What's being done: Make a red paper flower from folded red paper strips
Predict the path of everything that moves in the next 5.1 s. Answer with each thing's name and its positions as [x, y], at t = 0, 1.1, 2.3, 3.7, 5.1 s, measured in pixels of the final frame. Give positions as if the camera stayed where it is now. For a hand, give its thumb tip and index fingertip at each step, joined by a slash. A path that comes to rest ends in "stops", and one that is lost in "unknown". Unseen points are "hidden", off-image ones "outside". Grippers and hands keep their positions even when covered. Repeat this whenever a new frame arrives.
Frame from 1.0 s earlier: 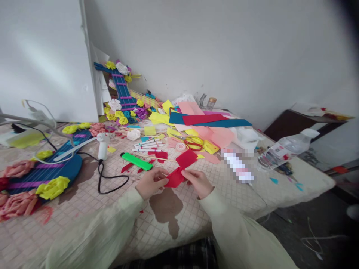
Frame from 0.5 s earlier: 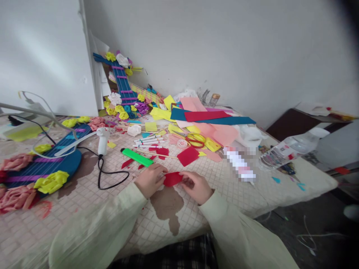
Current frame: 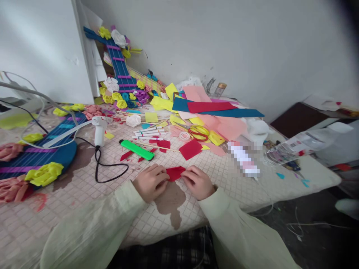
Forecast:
left hand: [166, 182]/[170, 181] [168, 179]/[168, 179] [168, 177]/[168, 178] stops

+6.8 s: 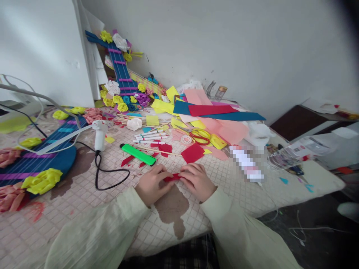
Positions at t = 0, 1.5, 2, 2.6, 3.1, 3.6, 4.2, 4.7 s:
red paper piece folded into a strip: [174, 177] [174, 175] [171, 170] [157, 149] [170, 145] [160, 164] [167, 151] [172, 148]
narrow folded red paper strip: [148, 160] [148, 160] [148, 160] hidden hidden [146, 161] [151, 170] [155, 170]
left hand: [172, 182]/[174, 177] [172, 176]/[174, 177] [168, 172]/[171, 172] [153, 159]/[156, 156] [144, 159]/[145, 158] [143, 166]/[143, 166] [149, 172]/[150, 168] [150, 172]/[153, 172]
right hand: [182, 178]/[178, 177] [179, 176]/[176, 175] [176, 169]/[176, 166] [159, 152]/[159, 153] [173, 142]/[174, 145] [158, 162]/[160, 163] [167, 149]/[165, 151] [173, 146]/[173, 148]

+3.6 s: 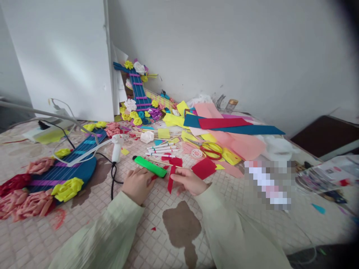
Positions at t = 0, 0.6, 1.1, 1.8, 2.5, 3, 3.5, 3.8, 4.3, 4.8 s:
red paper piece folded into a strip: [171, 179] [179, 166] [184, 163] [179, 167] [176, 172] [175, 172] [177, 172] [178, 172] [180, 169] [179, 169]
narrow folded red paper strip: [158, 174] [161, 184] [166, 185] [172, 161] [172, 167] [173, 169] [176, 170] stops
left hand: [155, 179]/[155, 180] [160, 186]/[161, 182] [161, 187]/[165, 186] [171, 164]/[168, 165] [172, 167]/[169, 168] [173, 171]/[171, 171] [175, 172]/[174, 172] [176, 173]/[175, 174] [179, 176]/[177, 174] [178, 175]/[177, 171]
right hand: [170, 177]/[172, 178] [179, 163]/[176, 165] [184, 161]/[185, 163] [180, 168]/[180, 172] [178, 170]/[176, 174] [178, 170]/[176, 174] [178, 170]/[176, 173] [177, 170]/[176, 172] [181, 166]/[181, 170] [179, 167]/[181, 172]

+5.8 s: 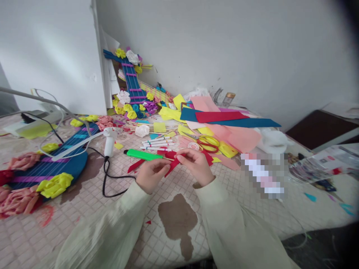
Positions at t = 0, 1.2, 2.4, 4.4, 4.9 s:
red paper piece folded into a strip: [173, 165] [171, 160] [146, 162] [141, 168] [141, 168]
narrow folded red paper strip: [172, 167] [170, 161] [145, 163] [140, 169] [140, 169]
green utility knife: [143, 155] [143, 155] [141, 153] [134, 153] [134, 153]
red paper square: [208, 158] [208, 158] [208, 158] [208, 158] [205, 165]
left hand: [170, 166]/[172, 164] [163, 164]/[166, 162] [139, 165]/[141, 167] unknown
right hand: [178, 157]/[178, 155] [179, 154]/[176, 152] [157, 154]/[154, 151] [208, 157]/[208, 157] [205, 158]/[206, 158]

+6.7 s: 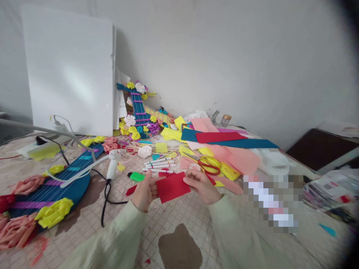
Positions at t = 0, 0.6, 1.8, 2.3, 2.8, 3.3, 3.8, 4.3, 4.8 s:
red paper square: [173, 187] [170, 184] [170, 190] [172, 197] [174, 197] [174, 194] [175, 189] stops
left hand: [156, 169]/[167, 180] [164, 178]/[164, 180] [177, 195]/[176, 193] [179, 197]/[178, 200] [182, 199]/[180, 202] [179, 195]/[180, 202] stops
right hand: [184, 180]/[187, 180] [183, 186]/[176, 181] [179, 187]/[179, 185] [178, 186]/[178, 179] [178, 185]/[179, 179] [177, 185]/[178, 193] [179, 184]/[182, 191] [182, 179]/[182, 182] [181, 180]/[182, 187]

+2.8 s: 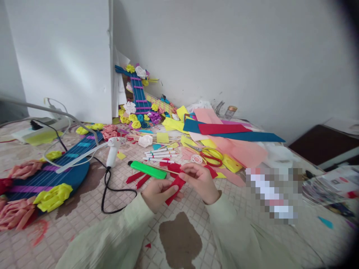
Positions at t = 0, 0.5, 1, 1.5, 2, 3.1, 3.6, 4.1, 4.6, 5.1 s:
red paper square: [175, 187] [176, 184] [177, 179] [178, 179] [177, 179] [174, 184] [182, 175] [183, 174] [175, 176] [178, 174]
left hand: [184, 189]/[182, 192] [181, 185]/[182, 192] stops
right hand: [180, 175]/[181, 169] [179, 175]/[180, 182] [181, 173]/[184, 181] [184, 169]/[184, 172] [183, 170]/[185, 177] [178, 177]/[181, 186] [189, 167]/[189, 173] [189, 166]/[191, 173] [182, 172]/[184, 182] [182, 174]/[184, 181]

